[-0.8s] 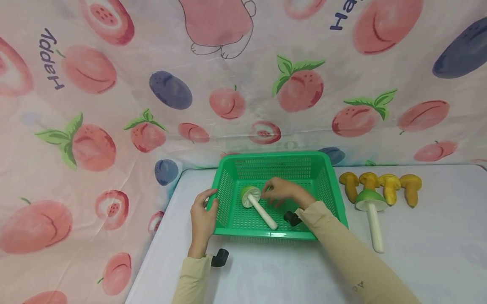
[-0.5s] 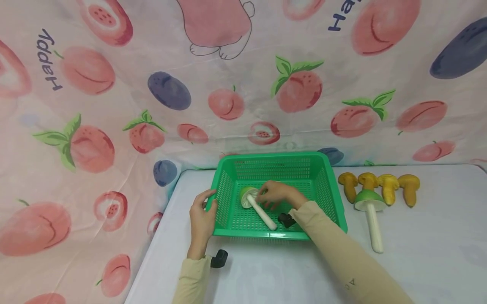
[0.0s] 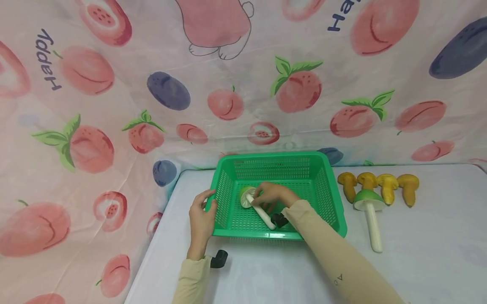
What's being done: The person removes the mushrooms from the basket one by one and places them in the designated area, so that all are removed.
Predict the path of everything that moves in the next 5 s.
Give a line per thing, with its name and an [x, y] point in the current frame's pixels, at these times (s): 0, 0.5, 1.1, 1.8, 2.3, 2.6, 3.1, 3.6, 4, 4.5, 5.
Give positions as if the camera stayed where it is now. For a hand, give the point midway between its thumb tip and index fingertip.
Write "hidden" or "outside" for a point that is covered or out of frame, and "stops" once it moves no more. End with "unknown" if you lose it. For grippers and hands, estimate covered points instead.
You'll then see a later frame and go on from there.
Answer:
green-capped mushroom with white stem: [257, 208] [256, 207] [255, 204] [263, 193] [270, 187] [276, 186] [294, 184] [319, 185] [338, 192] [368, 200] [395, 206]
right hand: [253, 202] [252, 204] [250, 200] [258, 188] [268, 184] [276, 182] [294, 180] [320, 181] [337, 190] [368, 196] [397, 201]

